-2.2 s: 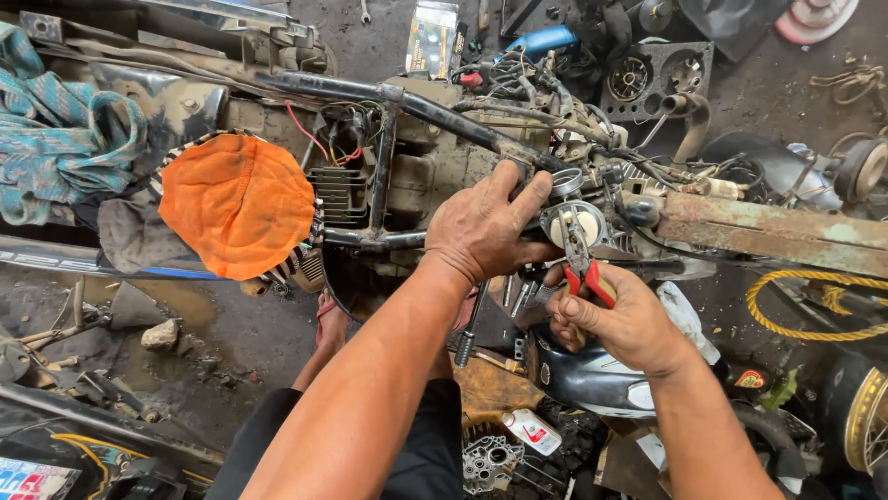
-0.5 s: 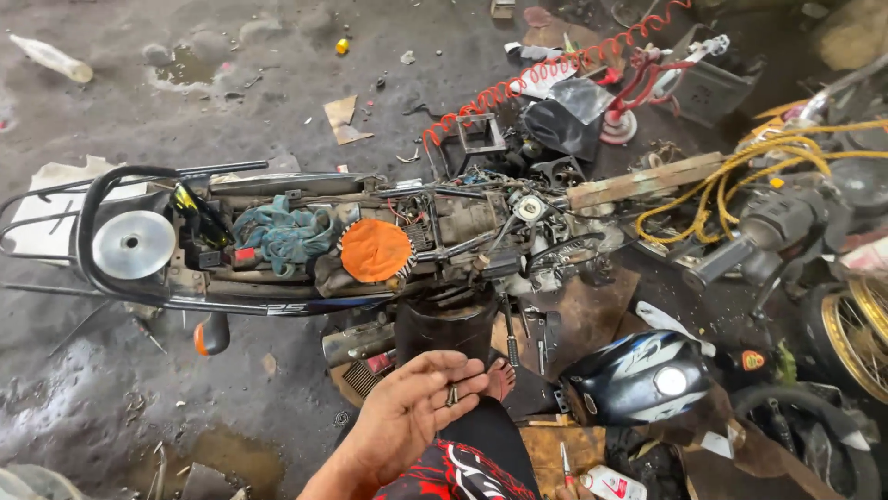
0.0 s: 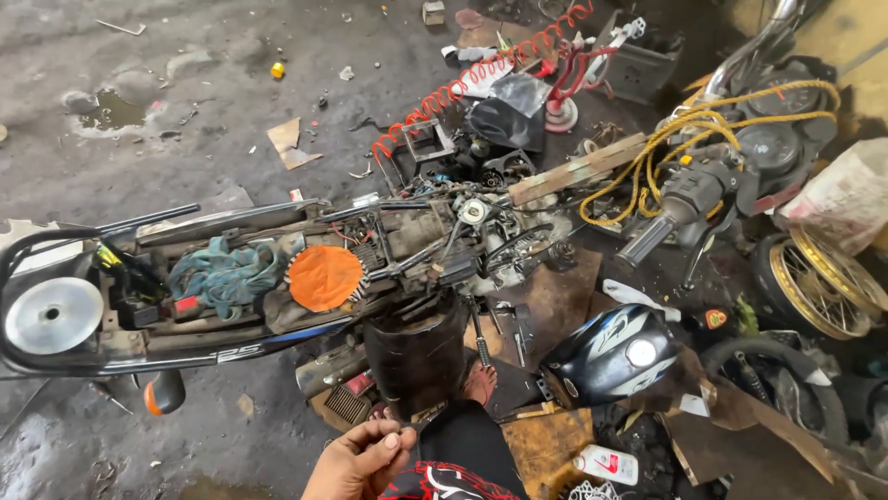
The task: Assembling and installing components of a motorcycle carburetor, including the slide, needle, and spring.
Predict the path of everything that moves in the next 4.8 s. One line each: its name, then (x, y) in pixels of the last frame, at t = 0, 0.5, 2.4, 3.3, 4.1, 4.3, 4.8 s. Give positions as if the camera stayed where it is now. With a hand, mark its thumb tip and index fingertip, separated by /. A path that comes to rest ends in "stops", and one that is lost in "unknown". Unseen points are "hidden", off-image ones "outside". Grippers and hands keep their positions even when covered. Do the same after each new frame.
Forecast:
red-handled pliers: hidden (580, 420) hidden (570, 442) (508, 426) (500, 423) (496, 431)
left hand: (394, 437)/(396, 425) (459, 343)/(466, 352) (495, 425)/(486, 434) (551, 383)/(539, 386) (520, 345)/(517, 341) (501, 301)/(495, 301) (491, 311)/(486, 309)

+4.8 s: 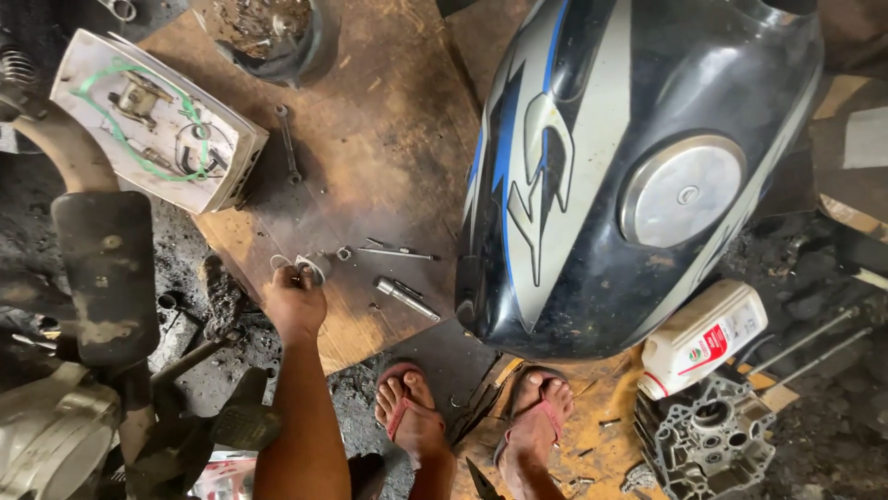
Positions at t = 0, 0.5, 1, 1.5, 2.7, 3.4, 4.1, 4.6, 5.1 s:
red-handled pliers: (484, 486) (453, 447) (445, 475) (452, 404) stops
metal carburetor float bowl: (312, 269) (361, 444) outside hidden hidden hidden hidden hidden hidden
left hand: (313, 271)/(303, 274) (407, 401)/(381, 385) (386, 457)/(375, 439) unknown
right hand: (426, 357)/(414, 343) (534, 404)/(544, 405) outside unknown

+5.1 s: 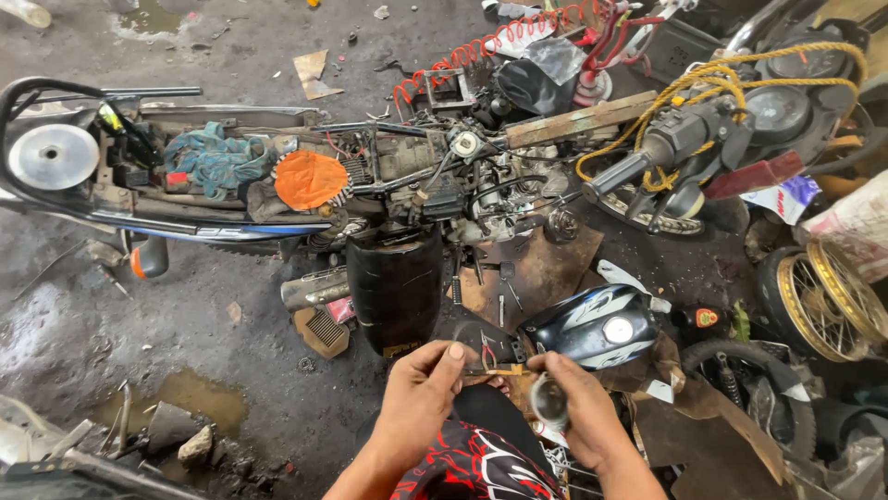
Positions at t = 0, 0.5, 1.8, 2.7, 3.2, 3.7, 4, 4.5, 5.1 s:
metal carburetor float bowl: (548, 400) (502, 389) (489, 402) (472, 373) (456, 362) (484, 312) (476, 254) (486, 197) (443, 227)
thin gasket ring: (459, 360) (490, 371) (489, 402) (472, 372) (456, 362) (484, 314) (480, 252) (485, 196) (443, 227)
left hand: (458, 347)/(477, 363) (475, 374)/(492, 388) (471, 405)/(466, 364) (469, 382)/(472, 352) (442, 362)/(460, 333) (482, 311)/(476, 292) (499, 262)/(480, 228) (434, 199)/(482, 199) (401, 209)/(450, 211)
right hand: (549, 358)/(529, 366) (536, 367)/(495, 350) (477, 436)/(475, 358) (465, 418)/(479, 332) (473, 383)/(472, 329) (498, 321)/(501, 286) (503, 243)/(496, 229) (518, 188)/(507, 181) (465, 246)/(447, 248)

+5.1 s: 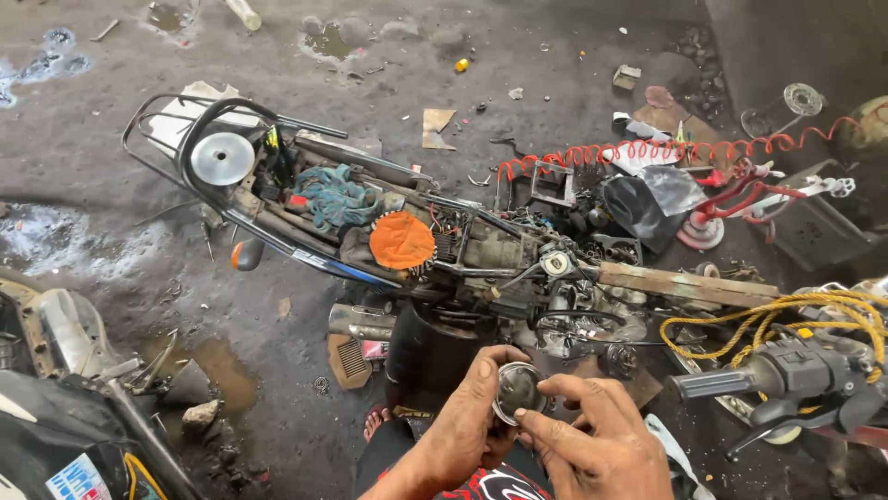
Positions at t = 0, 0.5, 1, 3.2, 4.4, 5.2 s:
metal carburetor float bowl: (518, 392) (458, 428) (423, 437) (331, 414) (370, 497) outside
thin gasket ring: (518, 392) (459, 426) (424, 436) hidden hidden hidden
left hand: (484, 358)/(528, 370) (448, 403)/(473, 395) (405, 422)/(436, 400) (254, 456)/(307, 394) (365, 487)/(377, 454) (364, 477)/(393, 464)
right hand: (533, 424)/(515, 419) (512, 445)/(526, 391) (460, 444)/(450, 412) (391, 402)/(388, 388) (348, 466)/(382, 468) (363, 468)/(391, 473)

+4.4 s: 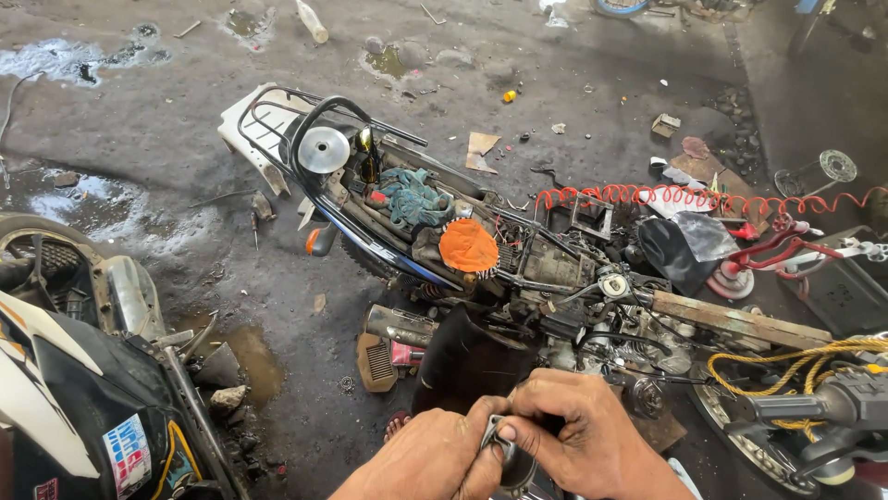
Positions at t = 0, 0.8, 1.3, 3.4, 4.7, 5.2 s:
metal carburetor float bowl: (511, 456) (511, 460) (506, 448) (453, 413) (458, 430) (433, 428)
left hand: (503, 447)/(502, 424) (508, 436)/(515, 435) (499, 418)/(521, 421) (425, 404)/(446, 383) (466, 438)/(463, 425) unknown
right hand: (501, 422)/(525, 430) (508, 428)/(526, 438) (524, 440)/(518, 426) (471, 408)/(473, 396) (471, 426)/(490, 425) unknown

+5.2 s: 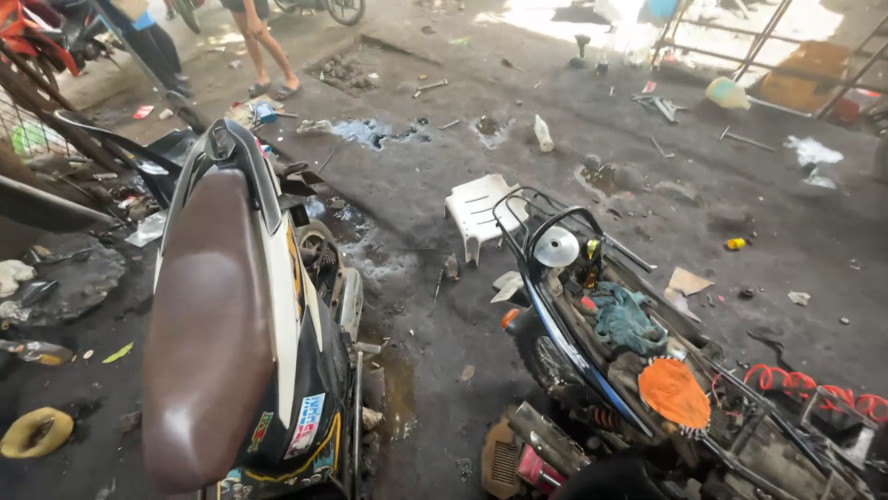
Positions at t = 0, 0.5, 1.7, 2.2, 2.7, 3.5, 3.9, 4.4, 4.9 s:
metal carburetor float bowl: outside outside hidden hidden outside outside outside (632, 487) (613, 460)
thin gasket ring: hidden hidden hidden hidden hidden outside outside (635, 488) (616, 461)

